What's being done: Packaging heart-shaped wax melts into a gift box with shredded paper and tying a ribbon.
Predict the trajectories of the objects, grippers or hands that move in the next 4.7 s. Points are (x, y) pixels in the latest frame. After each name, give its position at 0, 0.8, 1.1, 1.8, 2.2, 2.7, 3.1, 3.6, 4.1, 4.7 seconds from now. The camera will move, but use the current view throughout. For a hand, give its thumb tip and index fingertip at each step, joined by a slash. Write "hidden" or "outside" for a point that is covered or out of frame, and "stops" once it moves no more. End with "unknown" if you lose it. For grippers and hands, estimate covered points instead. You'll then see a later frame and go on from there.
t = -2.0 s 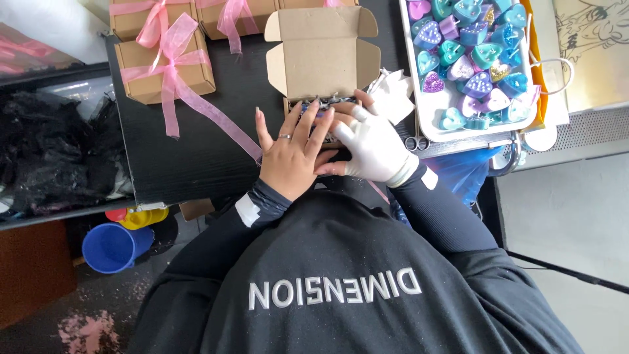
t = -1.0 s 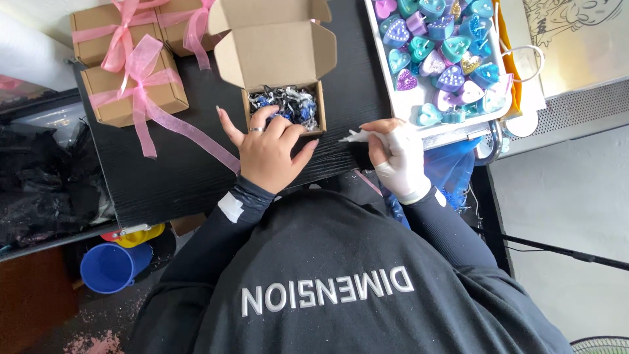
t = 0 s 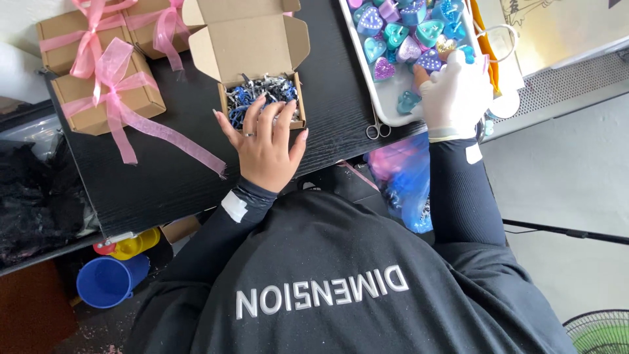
crumpled white tissue: hidden hidden (338, 157) (296, 152) (314, 147) (318, 168) (327, 155) (330, 186) hidden hidden
purple dotted heart wax melt: (429, 63) (365, 124) (317, 159) (306, 164) (311, 161) (295, 152) (319, 166) (319, 165) (302, 160) (296, 148)
left hand: (303, 131)/(292, 107) (317, 156)/(307, 125) (313, 171)/(315, 141) (300, 172)/(280, 130) (309, 165)/(290, 123) (299, 163)/(291, 130) (317, 174)/(319, 150) (322, 192)/(320, 148) (312, 177)/(303, 146) (302, 166)/(298, 128)
right hand: (415, 73)/(444, 61) (367, 141)/(374, 125) (316, 181)/(325, 149) (319, 157)/(305, 133) (323, 158)/(323, 142) (327, 169)/(320, 158) (356, 143)/(326, 132) (343, 161)/(313, 165) (377, 117)/(383, 116) (420, 33)/(459, 13)

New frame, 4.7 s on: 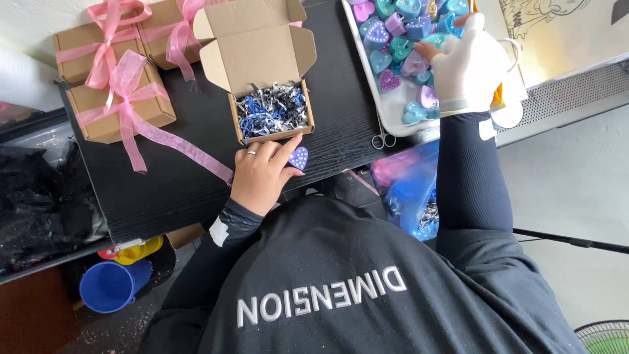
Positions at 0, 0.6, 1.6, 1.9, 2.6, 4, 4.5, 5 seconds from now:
crumpled white tissue: hidden hidden (324, 162) (308, 165) (319, 177) (326, 155) (347, 90) (349, 99)
purple dotted heart wax melt: (420, 28) (418, 29) (294, 171) (300, 185) (292, 167) (273, 181) (278, 164) (282, 163)
left hand: (303, 175)/(300, 138) (308, 178)/(297, 138) (291, 179)/(295, 154) (295, 187)/(280, 153) (294, 181)/(292, 150) (294, 199)/(274, 167) (291, 177)/(274, 152) (224, 174)/(211, 168)
right hand: (420, 47)/(458, 29) (413, 39)/(434, 26) (317, 174)/(316, 131) (318, 172)/(304, 133) (335, 176)/(317, 159) (322, 169)/(317, 140) (337, 118)/(338, 100) (353, 127)/(339, 113)

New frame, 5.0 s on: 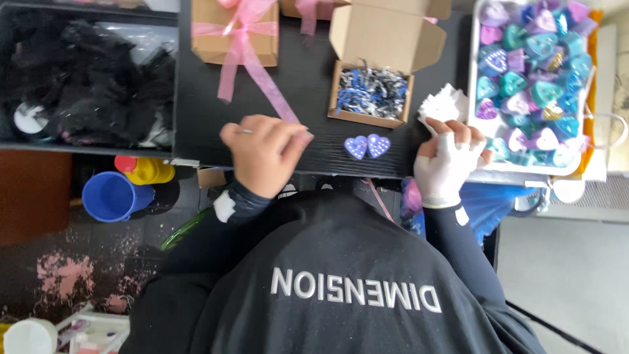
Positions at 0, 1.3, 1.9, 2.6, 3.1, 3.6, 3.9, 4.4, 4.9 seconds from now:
purple dotted heart wax melt: (378, 146) (378, 146) (378, 146) (378, 146) (378, 146) (378, 146) (378, 147) (407, 147) (427, 138)
black organza drawstring pouch: hidden hidden (152, 48) (358, 181) (357, 181) (345, 182) (331, 168) (331, 154) (327, 149)
left hand: (306, 138)/(298, 128) (159, 66)/(145, 52) (154, 52)/(138, 44) (347, 186)/(344, 172) (347, 209)/(365, 149) (352, 212)/(369, 154) (327, 187)/(336, 157) (332, 169)/(342, 136) (330, 165)/(339, 124)
right hand: (432, 144)/(427, 126) (433, 146)/(424, 136) (434, 145)/(431, 136) (361, 221)/(368, 190) (361, 213)/(378, 199) (350, 205)/(369, 195) (354, 203)/(367, 166) (388, 162)/(407, 138) (358, 169)/(353, 140)

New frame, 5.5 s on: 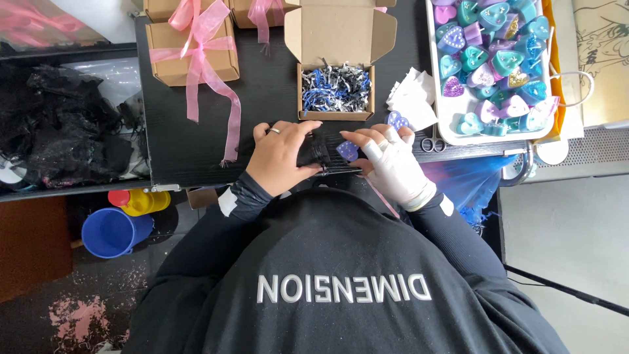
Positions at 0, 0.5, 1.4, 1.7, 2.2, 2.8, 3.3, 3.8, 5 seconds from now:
purple dotted heart wax melt: (347, 150) (331, 151) (309, 162) (308, 162) (311, 158) (316, 155) (335, 158) (343, 164) (345, 90)
black organza drawstring pouch: (313, 150) (321, 151) (319, 153) (318, 153) (316, 155) (318, 150) (338, 152) (343, 155) (347, 87)
left hand: (318, 169)/(319, 126) (324, 170)/(321, 123) (318, 149)/(317, 141) (309, 141)/(311, 137) (279, 125)/(273, 128) (297, 132)/(290, 126) (307, 148)/(298, 120) (341, 177)/(333, 135) (330, 124)/(326, 109)
right hand: (358, 168)/(346, 135) (342, 167)/(331, 137) (342, 148)/(340, 125) (337, 153)/(343, 125) (369, 149)/(371, 136) (323, 146)/(335, 127) (351, 136)/(358, 131) (363, 140)/(373, 129) (355, 90)/(354, 69)

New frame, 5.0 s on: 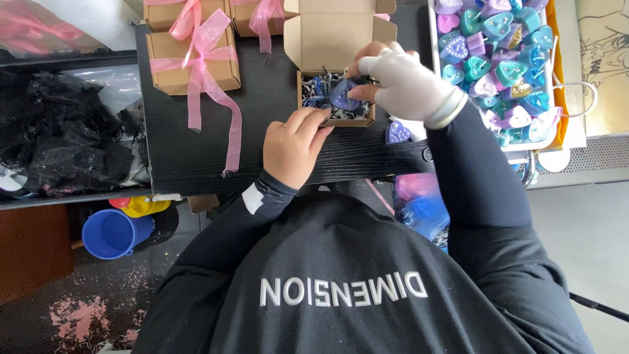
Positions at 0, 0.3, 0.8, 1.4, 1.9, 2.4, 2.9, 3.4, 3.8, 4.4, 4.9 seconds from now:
open cardboard gift box with shredded paper: (336, 72) (343, 83) (344, 85) (349, 85) (347, 82) (349, 83) (350, 82) (353, 82) (352, 84) (350, 84) (347, 81)
purple dotted heart wax melt: (344, 95) (356, 111) (375, 108) (354, 120) (352, 118) (354, 117) stops
black organza drawstring pouch: (346, 92) (357, 106) (375, 104) (354, 116) (353, 114) (355, 114) (356, 114) (358, 114) (357, 108) stops
left hand: (329, 129)/(326, 114) (326, 134)/(323, 124) stops
right hand: (355, 95)/(354, 74) (359, 106)/(357, 85) (376, 109)/(380, 90) (358, 118)/(352, 107) (361, 116)/(361, 95) (361, 124)/(337, 107) (367, 115)/(349, 102) (370, 135)/(351, 105) (378, 128)/(399, 107) (389, 121)/(393, 102) (380, 100)/(388, 95)

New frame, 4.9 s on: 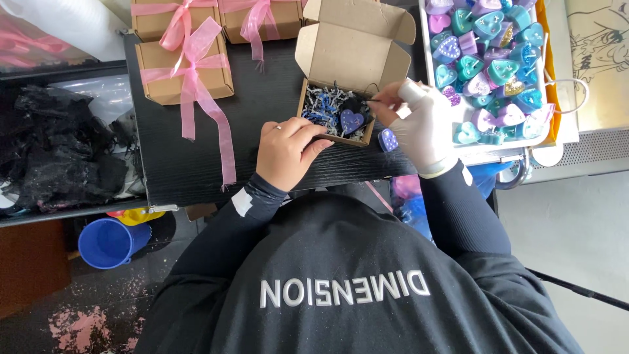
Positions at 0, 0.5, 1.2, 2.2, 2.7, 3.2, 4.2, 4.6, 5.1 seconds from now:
black organza drawstring pouch: hidden hidden (293, 150) (333, 178) (355, 174) (354, 170) (345, 170) (351, 175) (361, 171)
left hand: (331, 144)/(323, 132) (330, 143)/(321, 130) (312, 149)/(304, 120) (304, 163)/(312, 124) (321, 173)/(329, 151) (328, 170)/(333, 172) (330, 175)/(330, 144) (335, 179)/(332, 153) (322, 172)/(332, 139)
right hand: (375, 104)/(382, 99) (345, 110)/(331, 97) (400, 123)/(390, 112) (344, 173)/(357, 172) (372, 158)/(375, 155) (381, 156)/(382, 155) (374, 151)/(378, 152) (385, 156)/(387, 159) (397, 155)/(396, 156)

